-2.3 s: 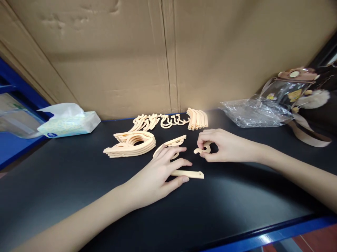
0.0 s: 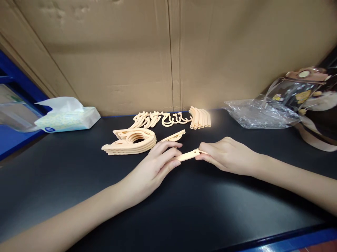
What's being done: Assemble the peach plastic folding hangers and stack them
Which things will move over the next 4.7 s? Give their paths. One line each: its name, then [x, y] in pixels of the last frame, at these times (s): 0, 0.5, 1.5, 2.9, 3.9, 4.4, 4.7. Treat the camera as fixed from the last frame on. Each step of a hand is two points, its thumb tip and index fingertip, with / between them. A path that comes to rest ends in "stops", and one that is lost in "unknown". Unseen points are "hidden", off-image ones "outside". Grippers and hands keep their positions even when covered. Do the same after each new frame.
peach plastic folding hanger: [172, 150] [172, 152] [173, 152] [173, 153] [173, 153] [177, 152] [179, 155]
peach hanger end piece: [204, 153] [203, 154] [204, 157] [207, 161] [207, 162] [208, 165] [210, 168]
left hand: [178, 160]/[184, 163] [179, 160]/[184, 162] [178, 161]/[184, 161] [178, 165]/[183, 168] [178, 166]/[185, 167] [180, 167]/[185, 171] [184, 174]/[182, 164]
right hand: [198, 157]/[206, 158] [198, 159]/[208, 156] [198, 160]/[207, 157] [197, 164]/[208, 163] [197, 164]/[206, 163] [197, 181]/[209, 168] [198, 181]/[217, 173]

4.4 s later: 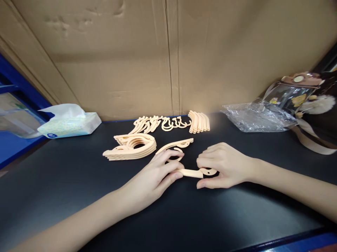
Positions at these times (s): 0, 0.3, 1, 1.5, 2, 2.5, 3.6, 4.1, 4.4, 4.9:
peach plastic folding hanger: [177, 158] [180, 161] [182, 169] [183, 171] [184, 170] [186, 166] [191, 170] [190, 170] [187, 174] [180, 162]
peach hanger end piece: [207, 171] [210, 174] [217, 174] [202, 169] [201, 173] [206, 164] [201, 169] [194, 158] [182, 161] hidden
left hand: [180, 173]/[185, 177] [184, 180]/[182, 169] [184, 183]/[184, 158] [184, 182]/[182, 158] [184, 182]/[184, 156] [184, 181]/[184, 154] [175, 171]/[183, 164] [181, 178]/[184, 160] [185, 190]/[182, 150] [182, 180]/[179, 146]
right hand: [197, 186]/[209, 173] [198, 187]/[216, 179] [197, 162]/[214, 163] [198, 189]/[206, 169] [201, 189]/[199, 173] [211, 171]/[207, 175] [195, 159]/[194, 158] [196, 170]/[183, 157] [195, 166]/[181, 152] [194, 158]/[205, 163]

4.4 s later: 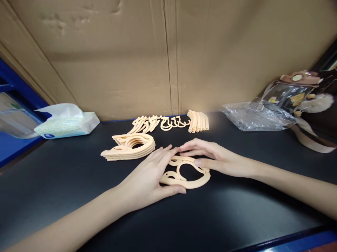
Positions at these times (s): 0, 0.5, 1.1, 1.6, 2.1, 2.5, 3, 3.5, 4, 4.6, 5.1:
peach plastic folding hanger: [185, 174] [179, 162] [178, 162] [174, 160] [130, 130] [129, 139] stops
left hand: [183, 189]/[181, 149] [180, 180]/[177, 145] [181, 183]/[177, 143] [176, 177]/[176, 143] [132, 140]/[129, 120] [131, 148]/[132, 130] [131, 148]/[132, 132] [131, 149]/[132, 132] [131, 148]/[132, 132] [127, 131]/[130, 117] [123, 121]/[133, 114]
right hand: [193, 165]/[179, 152] [193, 157]/[203, 162] [194, 158]/[197, 165] [198, 136]/[195, 160] [193, 167]/[182, 149] [193, 166]/[182, 149] unknown

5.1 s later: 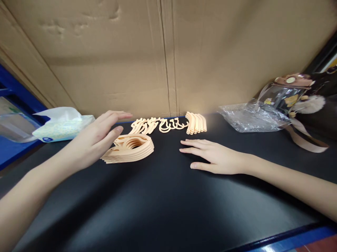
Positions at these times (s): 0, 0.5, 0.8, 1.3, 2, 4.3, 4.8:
left hand: [123, 126]/[132, 118] [127, 130]/[137, 121] [130, 131]/[139, 122] [155, 155]/[170, 146] [188, 167]/[189, 154] unknown
right hand: [192, 168]/[181, 151] [194, 167]/[182, 151] [194, 168]/[182, 151] [194, 167]/[182, 151] [210, 124]/[206, 124] [207, 132]/[204, 124] [206, 133]/[204, 123]

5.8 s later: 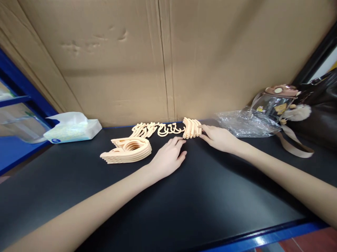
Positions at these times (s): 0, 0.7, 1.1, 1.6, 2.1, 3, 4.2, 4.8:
pair of curved peach hanger arms: [198, 127] [198, 127] [198, 127] [196, 128] [203, 127] [180, 161] [181, 156] [181, 157]
left hand: [185, 152]/[186, 143] [176, 163]/[175, 148] [176, 163]/[175, 148] [176, 163]/[175, 149] [176, 163]/[175, 149] [178, 163]/[180, 146] [174, 165]/[184, 165] [173, 162]/[179, 153]
right hand: [201, 134]/[199, 129] [184, 164]/[179, 147] [183, 165]/[178, 148] [198, 133]/[196, 130] [203, 131]/[206, 129] [189, 155]/[180, 151] [184, 162]/[180, 156] [185, 163]/[181, 158]

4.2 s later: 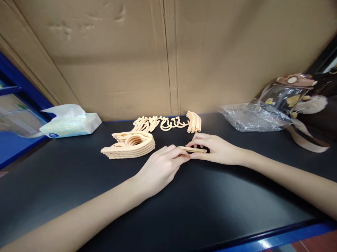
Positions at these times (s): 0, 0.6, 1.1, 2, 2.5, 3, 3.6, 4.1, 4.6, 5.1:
pair of curved peach hanger arms: [189, 150] [188, 152] [188, 153] [188, 154] [188, 155] [190, 165] stops
peach plastic hanger hook: [183, 123] [183, 123] [183, 123] [183, 123] [183, 123] [183, 123] [177, 117] [191, 142] [196, 144] [196, 145]
left hand: [182, 160]/[191, 160] [180, 157]/[186, 148] [179, 157]/[184, 149] [179, 157]/[184, 152] [180, 158]/[184, 155] [180, 169]/[184, 166] [181, 171]/[185, 166] [182, 172]/[186, 165] [189, 172]/[188, 160] [121, 151]/[123, 110]
right hand: [192, 158]/[186, 151] [193, 158]/[188, 153] [198, 157]/[192, 156] [192, 159]/[192, 156] [191, 158]/[191, 154] [186, 122]/[188, 125] [179, 119]/[180, 121] [195, 149]/[202, 153] [196, 151]/[205, 154] [196, 145]/[203, 149]

